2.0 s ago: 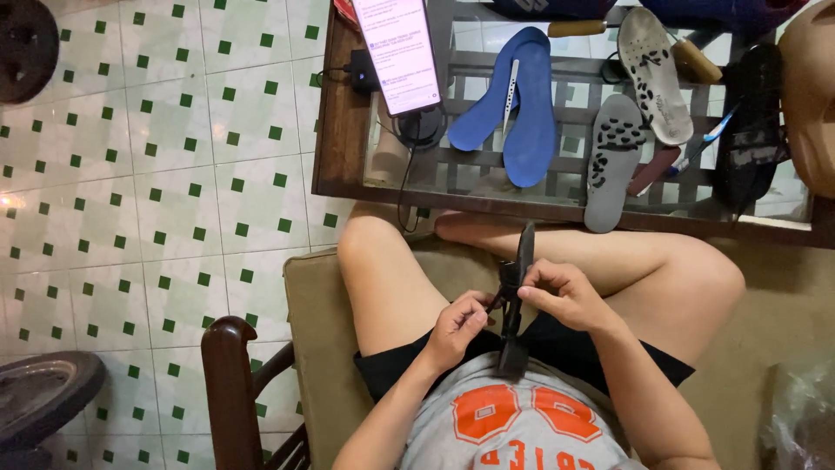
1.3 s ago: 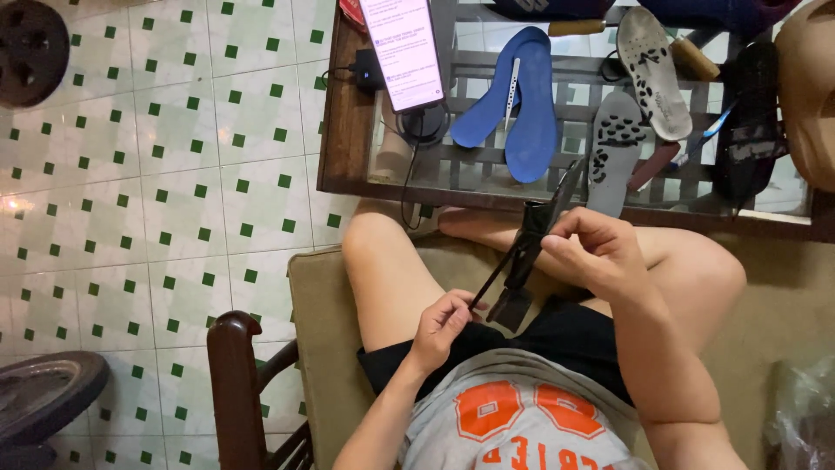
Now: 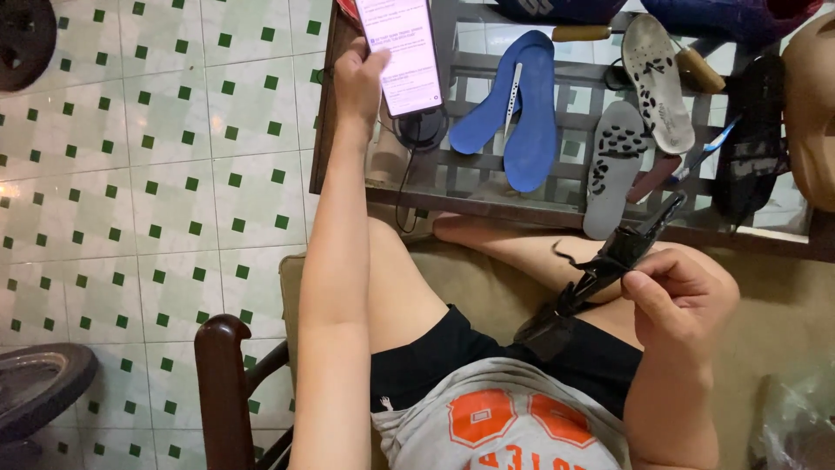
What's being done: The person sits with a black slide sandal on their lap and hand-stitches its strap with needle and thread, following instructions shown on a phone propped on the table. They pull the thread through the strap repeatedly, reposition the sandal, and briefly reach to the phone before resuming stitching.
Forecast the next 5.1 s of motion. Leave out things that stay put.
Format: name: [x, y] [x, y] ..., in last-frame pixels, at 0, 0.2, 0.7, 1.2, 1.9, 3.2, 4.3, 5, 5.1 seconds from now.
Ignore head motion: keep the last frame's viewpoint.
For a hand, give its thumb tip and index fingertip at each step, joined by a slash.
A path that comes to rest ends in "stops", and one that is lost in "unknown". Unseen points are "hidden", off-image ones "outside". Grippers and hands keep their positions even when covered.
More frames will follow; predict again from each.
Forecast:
black slide sandal: [598, 272] [598, 271] [588, 271] [564, 277] [532, 295] [525, 318] stops
thick black thread: [571, 261] [577, 256] [562, 259] [538, 265] [511, 284] [515, 314] [520, 321] stops
left hand: [388, 52]/[392, 54] [380, 35]/[391, 56] [377, 37]/[381, 47] [480, 211]/[487, 195] [525, 286]/[530, 268] [516, 310]/[512, 308] [513, 321]/[523, 315] [509, 322]/[513, 317] [508, 324]/[510, 320]
right hand: [630, 270]/[633, 281] [627, 269]/[633, 283] [622, 270]/[625, 282] [590, 277]/[591, 282] [544, 296]/[547, 304] [534, 319]/[544, 327] stops

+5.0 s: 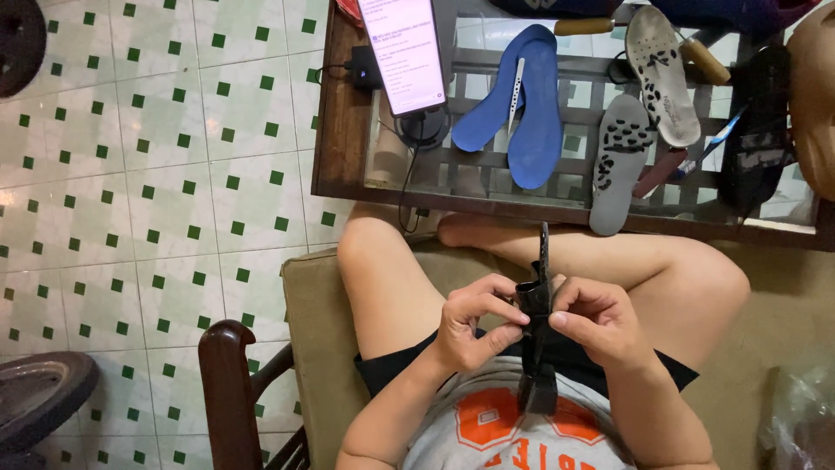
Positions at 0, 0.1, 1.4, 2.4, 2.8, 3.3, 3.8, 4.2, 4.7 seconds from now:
black slide sandal: [539, 320] [539, 320] [546, 315] [553, 311] [559, 305] [557, 308] stops
thick black thread: [532, 321] [532, 321] [533, 310] [521, 299] [531, 295] [528, 295] stops
left hand: [521, 325]/[525, 320] [520, 326]/[522, 322] [532, 316]/[523, 309] [394, 89]/[354, 56] [384, 36]/[394, 55] [369, 47]/[388, 59] [365, 90]/[369, 83] [369, 100]/[353, 93] [363, 129]/[340, 131]
right hand: [548, 318]/[559, 327] [547, 317]/[558, 327] [557, 310]/[565, 320] [571, 303]/[578, 315] [579, 298]/[583, 308] [577, 298]/[582, 309] [576, 298]/[580, 309] [571, 297]/[575, 306] [568, 296]/[572, 304]

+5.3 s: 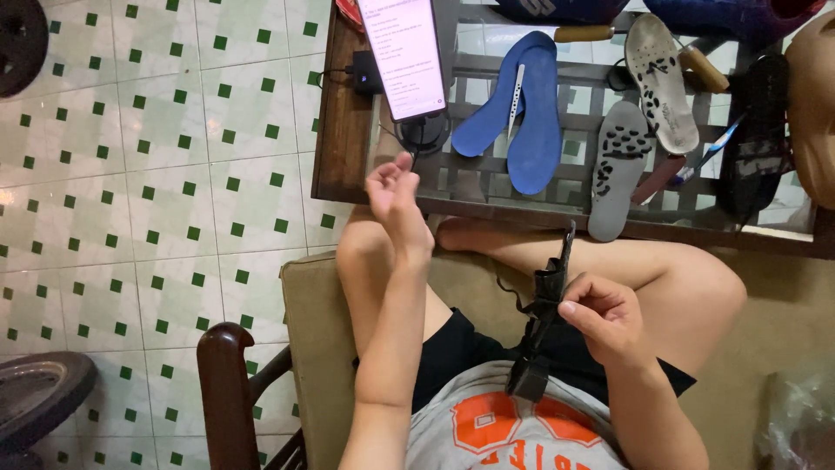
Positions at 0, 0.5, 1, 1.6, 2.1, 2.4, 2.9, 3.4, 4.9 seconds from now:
left hand: [412, 177]/[391, 171] [498, 255]/[477, 256] [518, 277]/[498, 297] [511, 287]/[493, 302] [512, 285]/[498, 310] [509, 284]/[502, 307] [496, 283]/[500, 304] [428, 199]/[421, 201] [374, 136]/[355, 127]

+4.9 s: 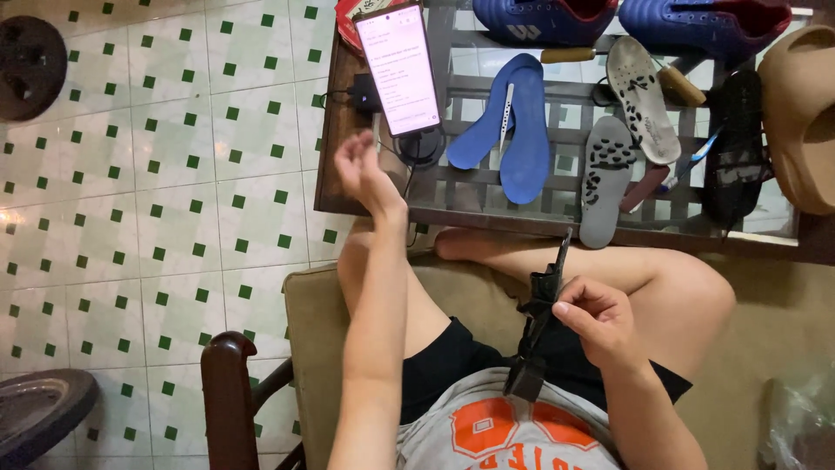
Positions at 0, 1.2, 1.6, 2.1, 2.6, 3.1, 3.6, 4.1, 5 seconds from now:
black slide sandal: [540, 316] [518, 310] [518, 309] [546, 275] [557, 254] [551, 255] [544, 252] [566, 265] [581, 268]
thick black thread: [518, 304] [505, 312] [506, 315] [501, 317] [519, 327] [529, 384] [528, 379] [556, 313] [561, 295]
left hand: [373, 147]/[356, 139] [501, 296]/[498, 325] [502, 312]/[500, 339] [479, 334]/[473, 357] [470, 374]/[472, 400] [523, 416]/[504, 423] [517, 417]/[507, 417] [393, 137]/[361, 124] [383, 64]/[385, 78]
right hand: [556, 304]/[559, 311] [531, 300]/[536, 307] [531, 294]/[536, 300] [593, 243]/[590, 251] [613, 220]/[607, 244] [604, 223]/[595, 244] [589, 236]/[583, 252] [615, 254]/[612, 268] [634, 257]/[630, 269]

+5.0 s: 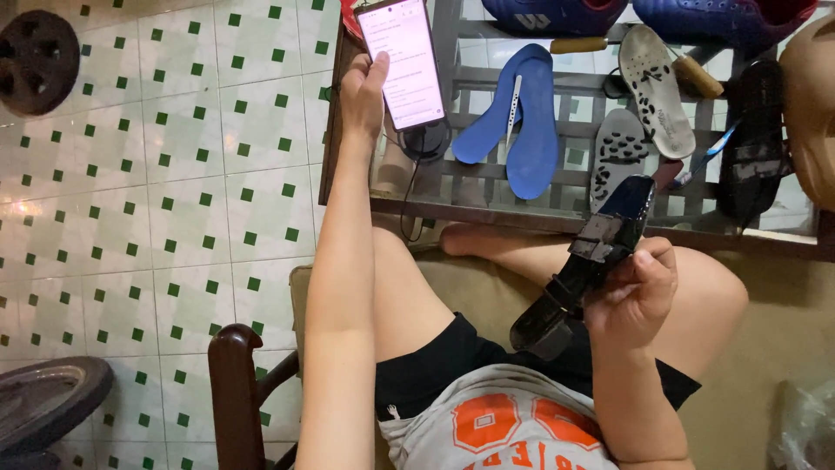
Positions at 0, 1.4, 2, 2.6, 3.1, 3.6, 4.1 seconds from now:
black slide sandal: [584, 266] [530, 292] [549, 308] [563, 382] [606, 408] [647, 433] [645, 418]
thick black thread: [564, 294] [505, 285] [495, 299] [492, 360] [486, 411] [472, 410] [472, 396]
left hand: [383, 56]/[386, 70] [535, 326]/[547, 277] [528, 331]/[540, 331] [486, 370]/[503, 385] [415, 450]/[434, 464] [351, 459]/outside [346, 438]/[361, 459]
right hand: [639, 256]/[636, 268] [551, 258]/[559, 205] [570, 278]/[561, 282] [560, 366]/[563, 364] [626, 399]/[631, 370] [703, 436]/[700, 412] [692, 411]/[689, 395]

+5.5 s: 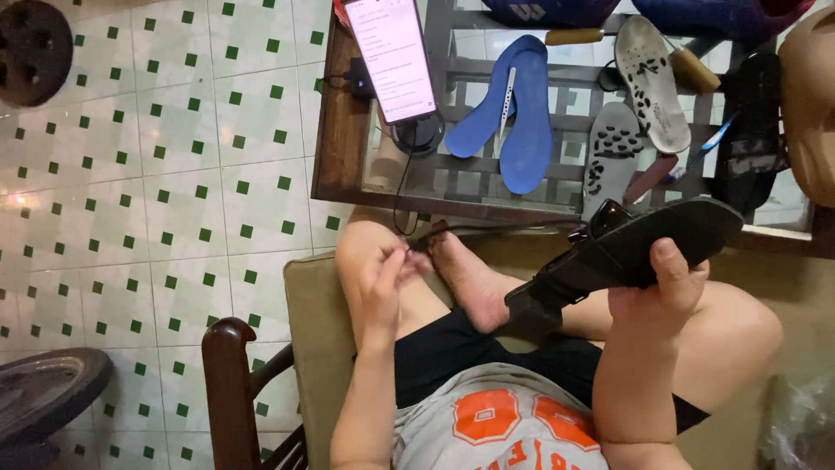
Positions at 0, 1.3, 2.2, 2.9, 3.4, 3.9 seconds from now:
black slide sandal: [624, 257] [627, 279] [619, 275] [613, 274] [612, 267] [599, 251]
thick black thread: [489, 230] [565, 246] [556, 243] [551, 239] [551, 238] [554, 222]
left hand: [400, 250]/[409, 250] [364, 60]/[378, 83] [392, 108]/[376, 97] [381, 94]/[380, 94] [398, 172]/[390, 179] [462, 250]/[443, 265]
right hand: [659, 246]/[670, 221] [664, 267]/[678, 248] [651, 260]/[660, 245] [647, 260]/[654, 240] [645, 252]/[650, 237] [629, 234]/[637, 223]

